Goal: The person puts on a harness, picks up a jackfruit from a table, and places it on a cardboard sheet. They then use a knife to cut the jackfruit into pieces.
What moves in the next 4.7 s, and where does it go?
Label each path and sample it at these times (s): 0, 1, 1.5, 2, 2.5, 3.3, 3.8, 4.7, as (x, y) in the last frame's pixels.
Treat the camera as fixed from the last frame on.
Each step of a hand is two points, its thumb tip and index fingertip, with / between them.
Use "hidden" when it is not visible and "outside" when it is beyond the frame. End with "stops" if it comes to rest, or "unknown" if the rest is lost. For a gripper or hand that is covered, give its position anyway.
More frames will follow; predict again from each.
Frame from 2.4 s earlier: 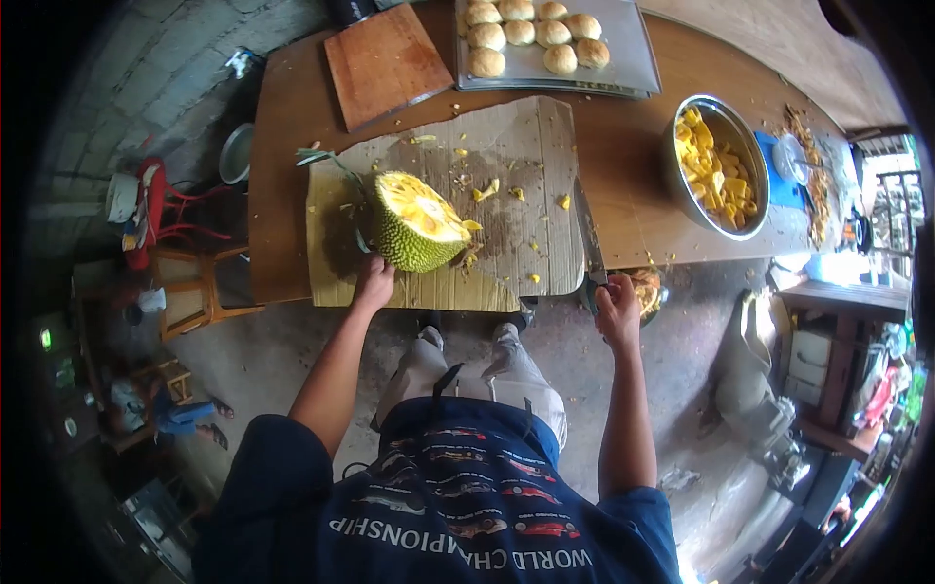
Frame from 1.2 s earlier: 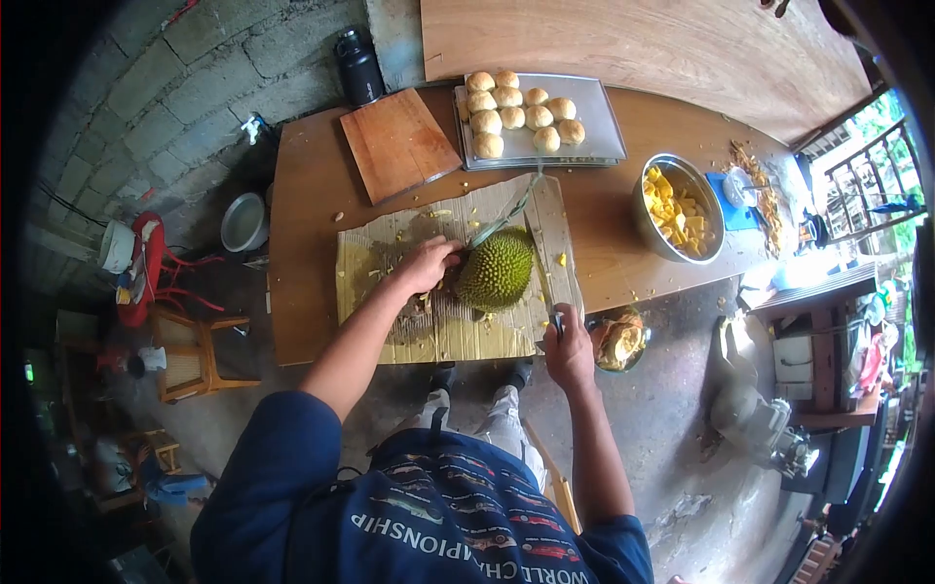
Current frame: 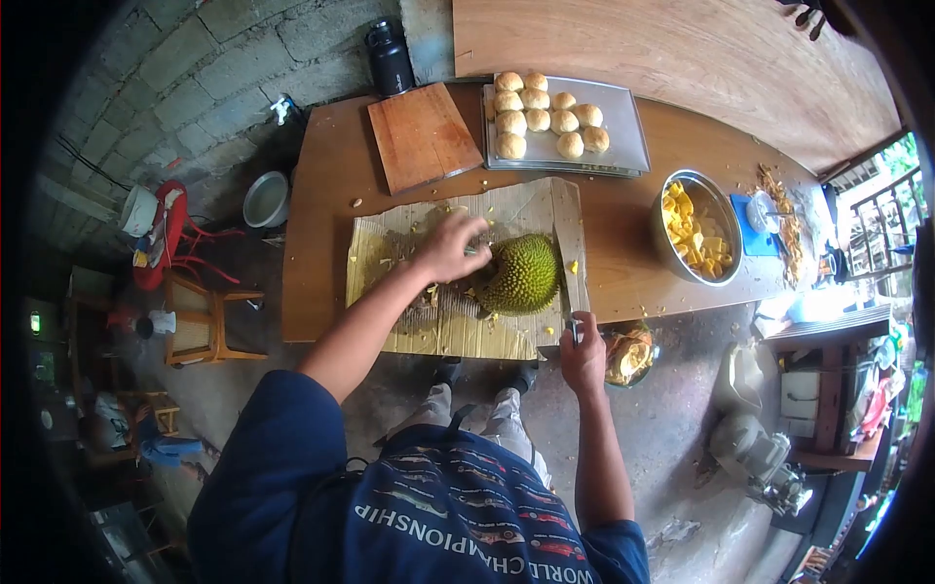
spiky green jackfruit half: (520, 273) (465, 264) (470, 260) (477, 245) (487, 253) (505, 260) (506, 262) (509, 270)
long knife with black handle: (565, 292) (555, 285) (554, 275) (525, 269) (544, 279) (544, 284) (543, 275) (540, 263)
left hand: (486, 250)/(479, 231) (440, 242)/(437, 256) (453, 231)/(440, 240) (461, 226)/(459, 211) (473, 231)/(473, 222) (499, 239)/(499, 235) (504, 244)/(503, 239) (511, 254)/(513, 247)
right hand: (569, 332)/(578, 317) (574, 335)/(569, 312) (572, 322)/(569, 308) (548, 323)/(551, 301) (560, 327)/(568, 302) (559, 355)/(564, 323) (555, 334)/(558, 304) (555, 316)/(554, 288)

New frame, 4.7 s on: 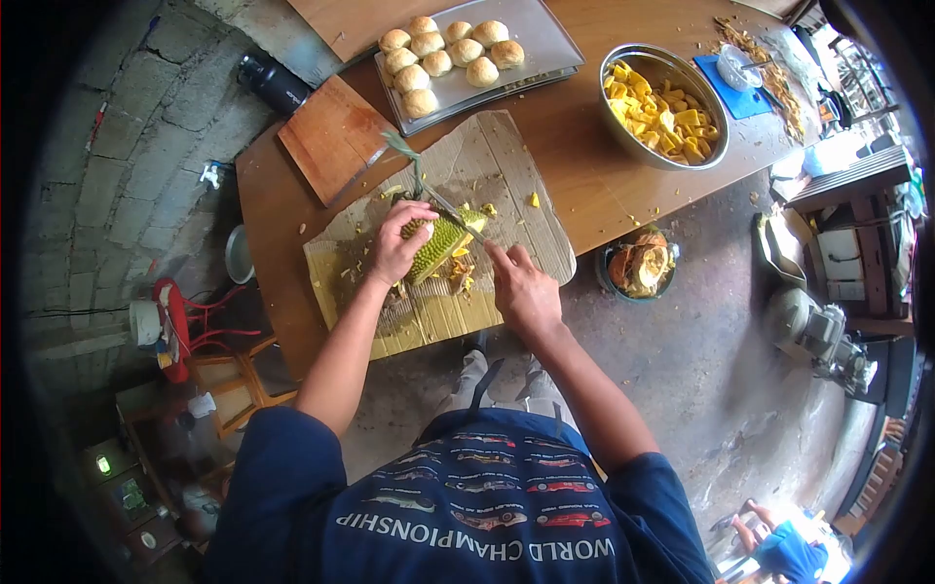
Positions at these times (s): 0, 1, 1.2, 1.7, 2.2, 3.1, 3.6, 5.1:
spiky green jackfruit half: (437, 245) (439, 238) (438, 237) (435, 239) (438, 242) (435, 239) (434, 239) (399, 257)
long knife with black handle: (465, 225) (492, 252) (486, 246) (475, 240) (471, 238) (462, 217) (470, 232) (460, 278)
left hand: (430, 228)/(433, 218) (428, 212)/(425, 213) (423, 210)/(421, 211) (419, 214)/(418, 215) (425, 219)/(423, 221) (416, 215)/(414, 217) (413, 222)/(411, 222) (372, 241)/(373, 238)
right hand: (505, 277)/(492, 246) (533, 316)/(523, 280) (530, 309)/(519, 273) (518, 300)/(505, 262) (516, 299)/(503, 261) (498, 270)/(486, 238) (493, 267)/(488, 244) (490, 315)/(486, 293)

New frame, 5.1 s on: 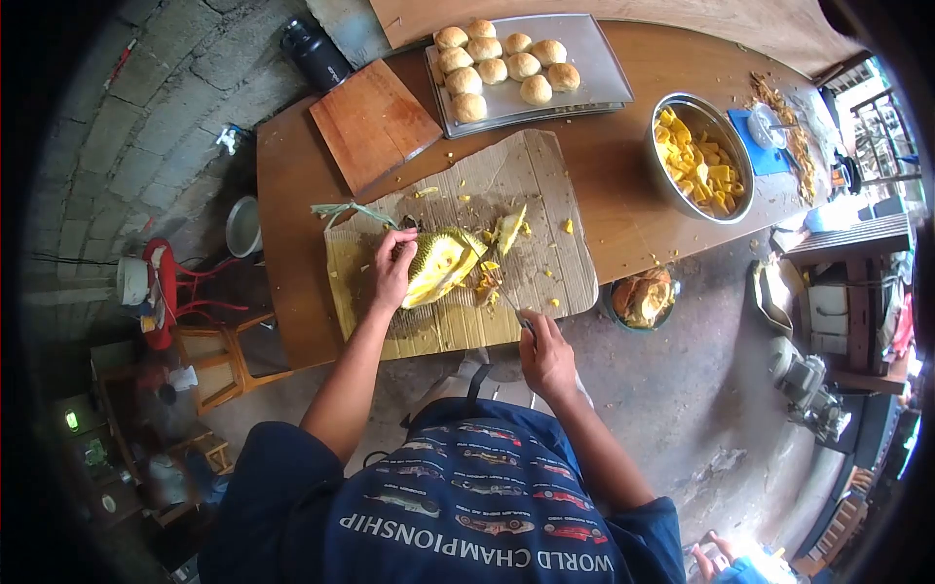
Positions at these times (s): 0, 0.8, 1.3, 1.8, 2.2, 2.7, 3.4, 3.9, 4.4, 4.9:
long knife with black handle: (504, 296) (475, 246) (475, 235) (503, 275) (487, 258) (486, 249) (487, 248) (512, 274) (506, 277) (483, 250)
right hand: (529, 336)/(527, 315) (509, 301)/(507, 278) (505, 284)/(504, 268) (539, 320)/(534, 303) (524, 311)/(519, 292) (519, 299)/(516, 280) (518, 299)/(514, 282) (536, 307)/(533, 292) (533, 314)/(529, 298) (511, 293)/(511, 282)

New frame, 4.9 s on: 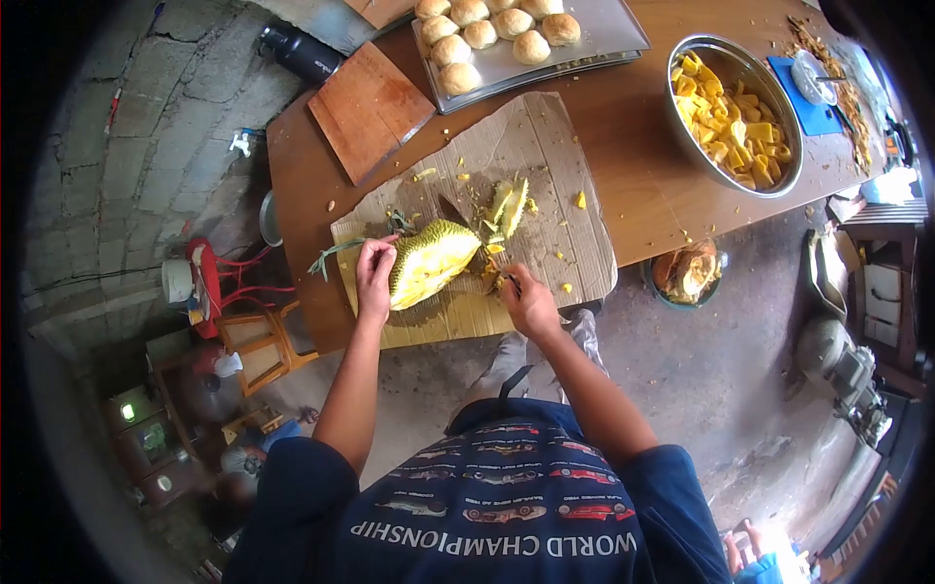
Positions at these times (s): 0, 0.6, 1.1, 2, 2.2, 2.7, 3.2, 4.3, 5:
spiky green jackfruit half: (431, 261) (427, 260) (441, 254) (436, 258) (430, 267) (446, 252) (454, 246) (426, 254) (433, 234)
long knife with black handle: (476, 237) (494, 276) (493, 284) (547, 281) (526, 288) (509, 270) (519, 269) (486, 281) (506, 259)
left hand: (392, 250)/(392, 251) (400, 248)/(403, 235) (414, 239)/(411, 231) (399, 229)/(408, 233) (390, 246)/(402, 244) (421, 255)/(416, 251) (443, 279)/(403, 266) (400, 278)/(396, 278) (397, 256)/(391, 239)
right hand: (509, 283)/(510, 270) (528, 315)/(524, 294) (548, 342)/(542, 320) (575, 323)/(575, 306) (554, 325)/(554, 309) (534, 314)/(533, 297) (540, 303)/(541, 287) (516, 314)/(515, 296) (542, 312)/(543, 294)

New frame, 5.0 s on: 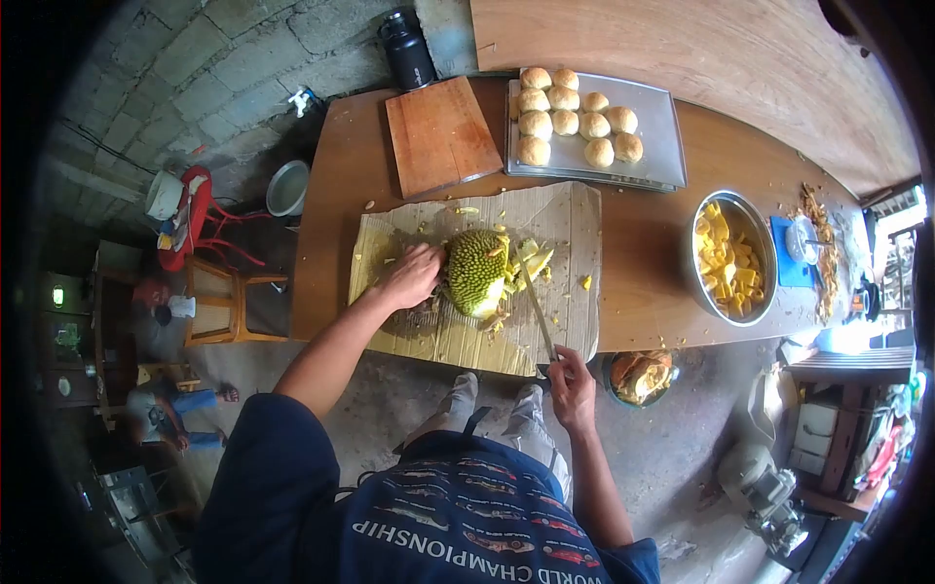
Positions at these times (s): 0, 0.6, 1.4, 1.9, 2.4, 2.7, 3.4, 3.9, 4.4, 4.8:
spiky green jackfruit half: (478, 272) (475, 258) (504, 251) (506, 252) (502, 243) (502, 245) (504, 250) (503, 253) stops
long knife with black handle: (539, 314) (521, 306) (526, 274) (513, 246) (520, 269) (522, 260) (528, 265) (529, 270) (527, 270) (526, 257)
left hand: (438, 277)/(440, 261) (459, 225)/(466, 218) (497, 215)/(506, 215) (498, 217)/(514, 220) (501, 206)/(518, 215) (504, 205)/(521, 218) (507, 217)/(523, 223) (505, 221)/(517, 229) stops
right hand: (556, 364)/(557, 351) (548, 366)/(550, 344) (554, 340)/(554, 320) (536, 310)/(538, 282) (528, 339)/(535, 314) (525, 326)/(536, 299) (532, 331)/(541, 309) (533, 334)/(543, 311) (530, 333)/(537, 315) (531, 312)/(537, 295)

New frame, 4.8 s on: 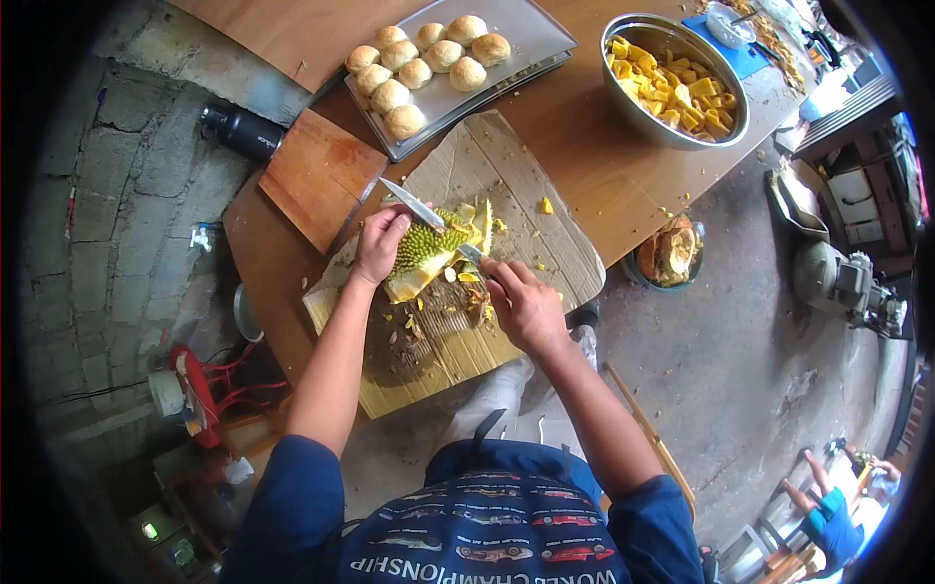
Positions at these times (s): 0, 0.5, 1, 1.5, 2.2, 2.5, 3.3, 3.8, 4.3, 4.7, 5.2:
spiky green jackfruit half: (425, 253) (430, 249) (418, 253) (418, 254) (419, 257) (421, 254) (416, 261) (419, 261) (400, 272) (406, 278) (398, 268)
long knife with black handle: (446, 234) (476, 256) (465, 254) (450, 248) (438, 247) (444, 259) (442, 271) (446, 277) (434, 278) (453, 273) (456, 287)
left hand: (408, 217)/(424, 212) (412, 211)/(410, 201) (393, 210)/(404, 207) (393, 213)/(403, 208) (401, 219)/(412, 215) (399, 214)/(410, 210) (400, 223)/(408, 224) (397, 227)/(408, 222) (383, 241)/(394, 232) (379, 244)/(397, 236) (377, 226)/(390, 221)
right hand: (493, 287)/(487, 263) (512, 315)/(510, 291) (503, 310)/(503, 289) (482, 302)/(482, 279) (470, 312)/(470, 287) (472, 319)/(476, 296) (477, 338)/(482, 318) (476, 338)/(478, 319) (462, 340)/(466, 319) (452, 310)/(458, 294) (461, 325)/(470, 310)

